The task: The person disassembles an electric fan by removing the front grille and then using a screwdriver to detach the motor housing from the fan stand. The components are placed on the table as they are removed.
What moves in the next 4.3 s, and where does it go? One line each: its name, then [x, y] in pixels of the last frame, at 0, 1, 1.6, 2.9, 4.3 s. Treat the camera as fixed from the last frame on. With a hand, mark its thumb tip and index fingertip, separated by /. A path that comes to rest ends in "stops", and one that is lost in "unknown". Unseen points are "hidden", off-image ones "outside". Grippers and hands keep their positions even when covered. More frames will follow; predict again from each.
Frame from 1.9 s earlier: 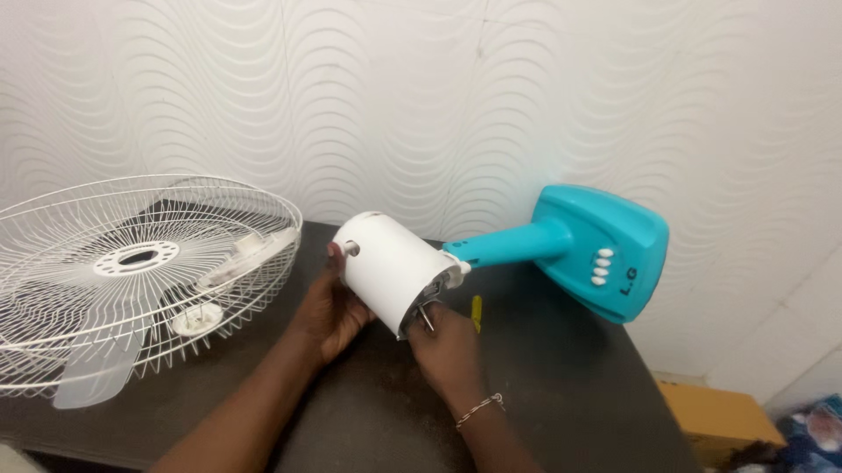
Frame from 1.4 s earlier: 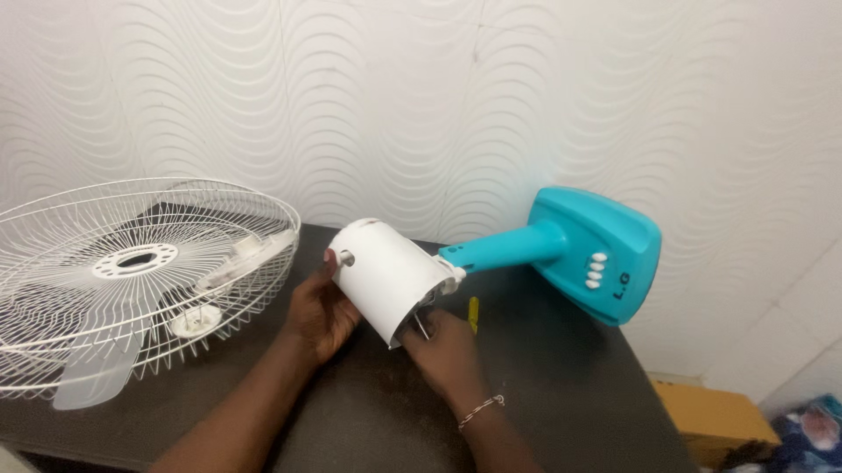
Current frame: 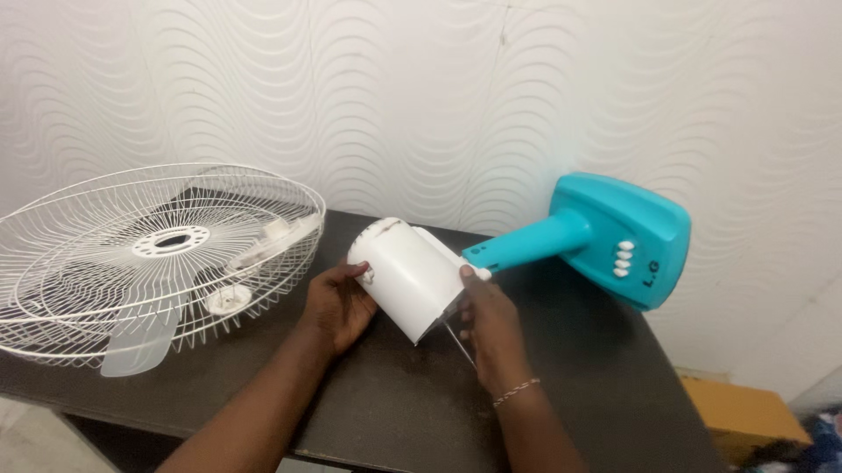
white cylindrical motor housing: [408, 277] [409, 271] [403, 274] [377, 263] [226, 196]
left hand: [363, 265]/[376, 251] [368, 267]/[356, 232] [359, 270]/[348, 246] [376, 265]/[324, 235] [242, 195]/[125, 194]
right hand: [466, 270]/[463, 296] [463, 267]/[462, 276] [455, 273]/[454, 277] [407, 316]/[453, 309] [414, 309]/[455, 301]

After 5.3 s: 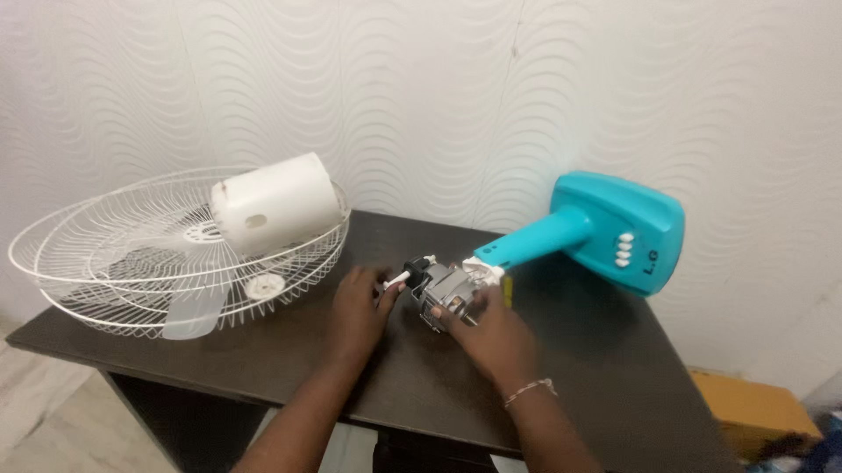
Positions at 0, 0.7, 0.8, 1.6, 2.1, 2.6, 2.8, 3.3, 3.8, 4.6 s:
left hand: [400, 287]/[389, 279] [396, 298]/[385, 292] [394, 299]/[383, 294] [389, 300]/[382, 294] [392, 296]/[380, 302] [394, 294]/[385, 293] [396, 295]/[384, 293] [395, 300]/[386, 288] [396, 295]/[385, 290] [399, 290]/[392, 299]
right hand: [435, 315]/[476, 305] [415, 292]/[424, 273] [410, 283]/[427, 260] [410, 283]/[425, 262] [410, 282]/[421, 263] [416, 275]/[405, 259] stops

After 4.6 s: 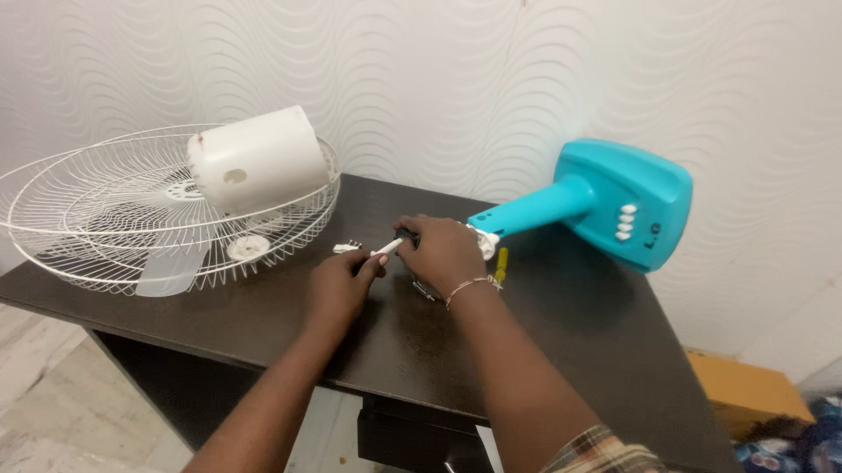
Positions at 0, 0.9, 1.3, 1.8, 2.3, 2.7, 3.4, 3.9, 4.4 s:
left hand: [384, 257]/[377, 267] [383, 261]/[370, 257] [382, 258]/[370, 247] [378, 248]/[368, 252] [380, 240]/[387, 262] [376, 254]/[373, 249] [375, 248]/[373, 260] [383, 251]/[375, 261] [384, 247]/[374, 254]
right hand: [403, 241]/[398, 228] [406, 254]/[394, 248] [406, 248]/[391, 232] stops

